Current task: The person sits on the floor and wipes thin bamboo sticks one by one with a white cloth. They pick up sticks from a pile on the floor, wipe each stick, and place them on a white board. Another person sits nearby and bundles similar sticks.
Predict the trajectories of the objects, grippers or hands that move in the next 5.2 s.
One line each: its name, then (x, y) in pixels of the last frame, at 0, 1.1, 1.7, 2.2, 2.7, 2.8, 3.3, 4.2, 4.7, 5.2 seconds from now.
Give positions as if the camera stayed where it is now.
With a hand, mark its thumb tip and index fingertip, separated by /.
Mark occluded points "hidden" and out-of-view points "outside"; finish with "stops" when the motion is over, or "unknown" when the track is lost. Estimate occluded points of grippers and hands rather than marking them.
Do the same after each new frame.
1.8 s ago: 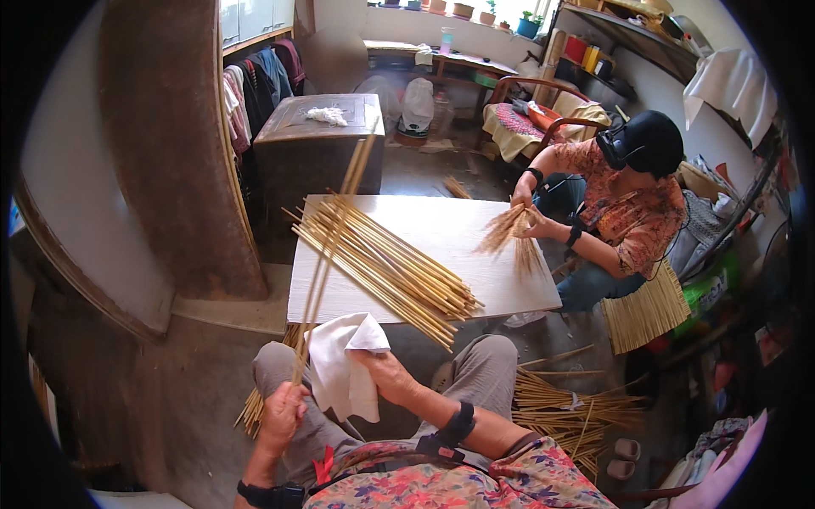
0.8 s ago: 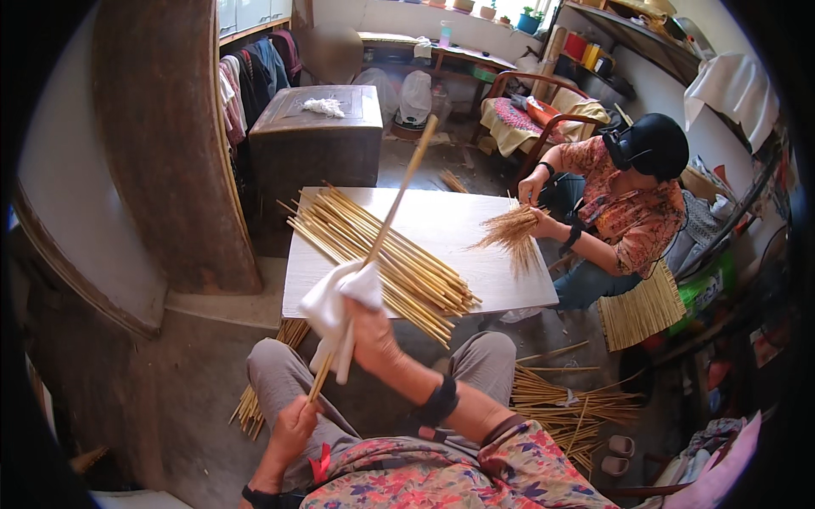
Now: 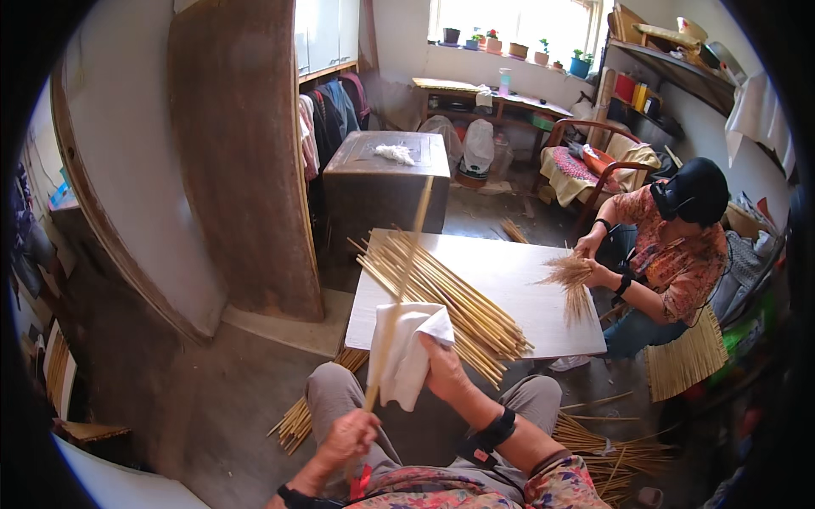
white cloth: (407, 346) (467, 397) (594, 372) (467, 367) (414, 376) (414, 378) (412, 371) (505, 306) (418, 378) (405, 382)
pair of thin bamboo sticks: (393, 318) (428, 397) (365, 381) (394, 307) (444, 338) (445, 343) (441, 339) (300, 324) (413, 308) (432, 322)
left hand: (362, 417)/(372, 425) (393, 406)/(382, 398) (295, 406)/(288, 405) (370, 391)/(371, 399) (411, 401)/(413, 408) (411, 404)/(414, 413) (397, 421)/(405, 427) (269, 443)/(267, 438) (371, 397)/(378, 399) (386, 405)/(390, 407)
right hand: (421, 334)/(412, 327) (464, 400)/(459, 394) (593, 374)/(595, 368) (492, 362)/(484, 352) (430, 380)/(420, 378) (432, 377)/(418, 380) (429, 360)/(425, 354) (531, 296)/(521, 288) (430, 376)/(428, 364) (415, 376)/(411, 369)

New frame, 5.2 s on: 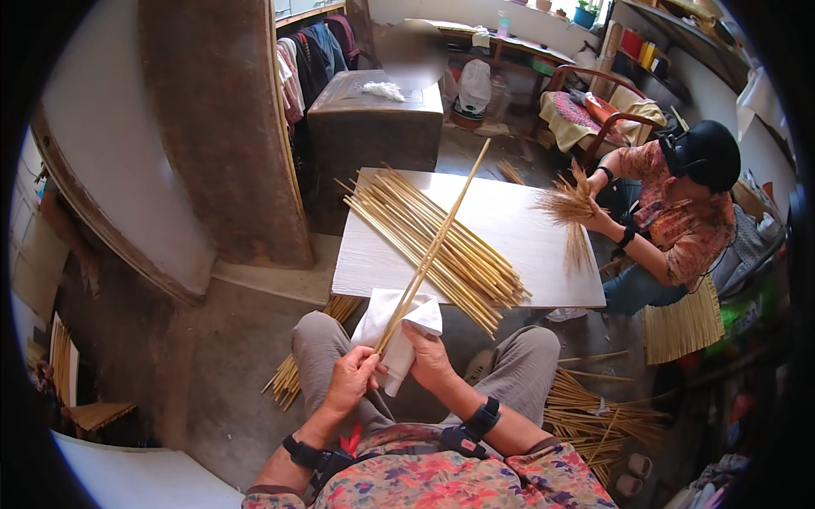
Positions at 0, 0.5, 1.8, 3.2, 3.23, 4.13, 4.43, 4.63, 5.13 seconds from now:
white cloth: (397, 331) (383, 327) (448, 284) (472, 248) (461, 255) (372, 331) (421, 289) (462, 269) (534, 282)
pair of thin bamboo sticks: (425, 265) (423, 247) (319, 261) (261, 283) (272, 283) (417, 267) (399, 326) (381, 352) (264, 316)
left hand: (377, 357)/(381, 358) (373, 356)/(378, 356) (302, 400)/(302, 405) (256, 416)/(257, 414) (260, 410)/(262, 408) (370, 369)/(377, 364) (318, 409)/(317, 401) (276, 438)/(275, 432) (256, 422)/(260, 422)
right hand: (407, 325)/(403, 317) (391, 322)/(389, 316) (469, 273)/(463, 264) (498, 235)/(491, 224) (490, 240)/(483, 231) (382, 323)/(381, 312) (441, 272)/(434, 263) (486, 253)/(476, 244) (551, 268)/(541, 261)

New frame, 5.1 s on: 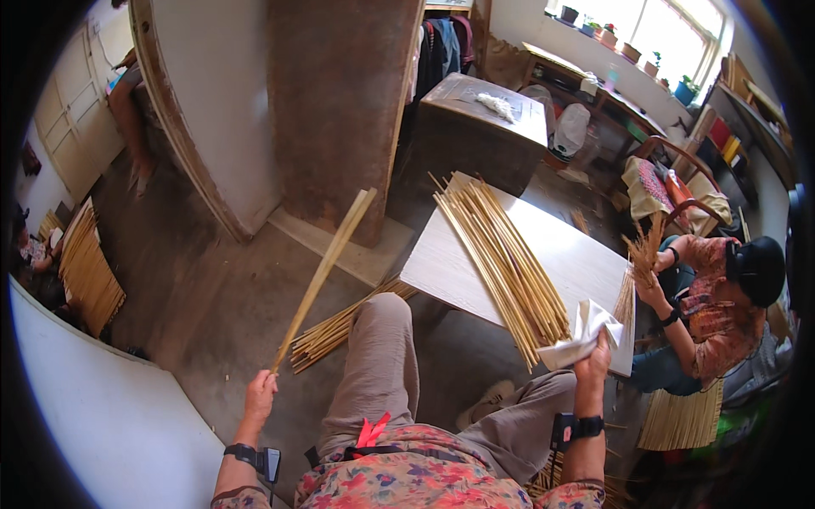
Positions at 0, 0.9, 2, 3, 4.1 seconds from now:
white cloth: (583, 333) (607, 385) (612, 386) (588, 373) (582, 371)
pair of thin bamboo sticks: (321, 277) (349, 324) hidden hidden hidden
left hand: (271, 376)/(275, 378) (317, 350)/(316, 352) (353, 339)/(354, 325) (347, 275)/(350, 272) (504, 340)/(504, 343)
right hand: (603, 326)/(596, 316) (629, 377)/(623, 371) (630, 378)/(627, 372) (607, 372)/(607, 363) (597, 374)/(603, 367)

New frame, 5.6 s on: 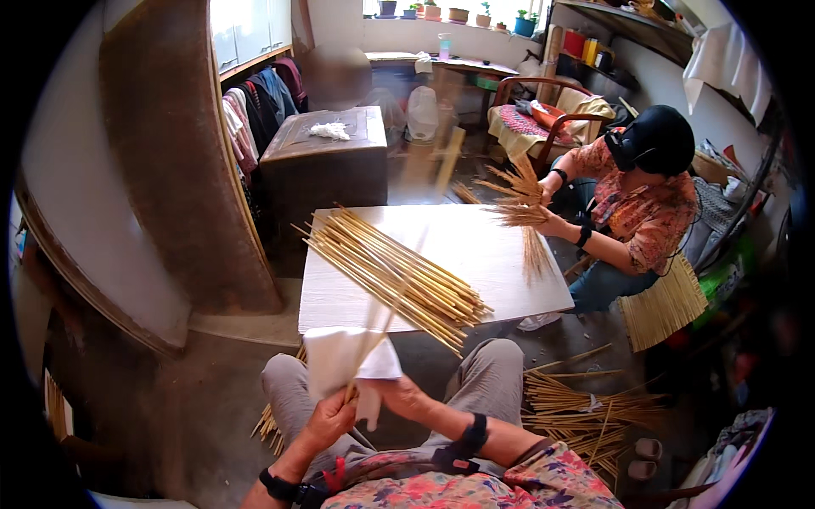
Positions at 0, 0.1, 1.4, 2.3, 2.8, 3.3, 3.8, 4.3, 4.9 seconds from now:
white cloth: (349, 363) (336, 374) (400, 348) (340, 370) (424, 329) (458, 329) (363, 371) (354, 360) (427, 321)
pair of thin bamboo sticks: (392, 280) (367, 261) (294, 286) (365, 315) (372, 388) (316, 332) (353, 303) (379, 305) (303, 333)
left hand: (356, 398)/(364, 397) (354, 406)/(362, 406) (274, 415)/(280, 415) (344, 403)/(351, 412) (294, 453)/(291, 450) (264, 438)/(267, 438) (325, 397)/(331, 400) (338, 410)/(337, 403) (287, 435)/(285, 437)
right hand: (382, 372)/(373, 364) (355, 386)/(349, 375) (419, 339)/(413, 327) (347, 365)/(345, 356) (442, 313)/(437, 303) (479, 314)/(472, 305) (374, 362)/(367, 356) (366, 344)/(362, 336) (451, 306)/(444, 298)

